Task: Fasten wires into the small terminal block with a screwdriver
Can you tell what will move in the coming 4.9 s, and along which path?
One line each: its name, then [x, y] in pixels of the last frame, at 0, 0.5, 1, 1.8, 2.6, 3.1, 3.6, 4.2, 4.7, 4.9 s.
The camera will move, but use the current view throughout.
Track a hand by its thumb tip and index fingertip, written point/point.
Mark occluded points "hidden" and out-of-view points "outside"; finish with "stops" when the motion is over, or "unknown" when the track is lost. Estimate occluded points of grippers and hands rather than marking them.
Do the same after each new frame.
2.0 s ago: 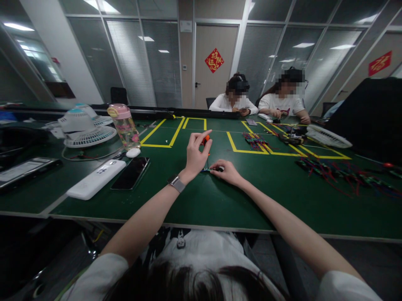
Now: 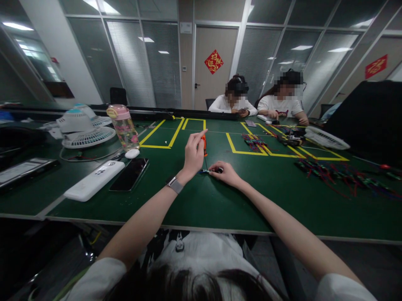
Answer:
left hand: [203, 138]/[209, 131] [203, 138]/[209, 130] [201, 138]/[208, 129] [210, 140]/[210, 137] [210, 137]/[212, 136] [208, 138]/[213, 133] [205, 136]/[211, 131] [212, 141]/[212, 137] [205, 137]/[211, 134] [207, 138]/[212, 133]
right hand: [210, 173]/[208, 171] [210, 173]/[208, 172] [210, 173]/[208, 171] [210, 173]/[208, 171] [210, 173]/[208, 171] [210, 173]/[208, 171] [210, 173]/[208, 171] [210, 173]/[208, 171] [209, 170]/[208, 163] [210, 156]/[213, 142]

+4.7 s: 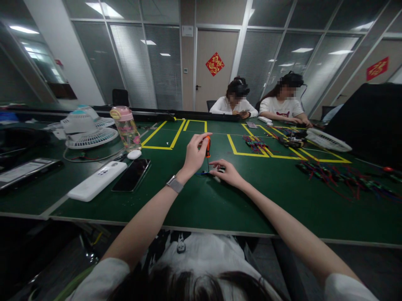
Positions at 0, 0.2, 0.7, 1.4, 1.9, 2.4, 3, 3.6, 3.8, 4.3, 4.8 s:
orange and black screwdriver: [208, 152] [210, 153] [211, 152] [217, 155] [220, 154] stops
left hand: [207, 138]/[213, 135] [209, 139]/[214, 135] [212, 142]/[207, 132] [211, 175]/[209, 174] stops
right hand: [210, 172]/[209, 165] [212, 157]/[215, 143] [209, 147]/[208, 137] [220, 144]/[219, 141] [225, 142]/[224, 142] [227, 143]/[226, 141] stops

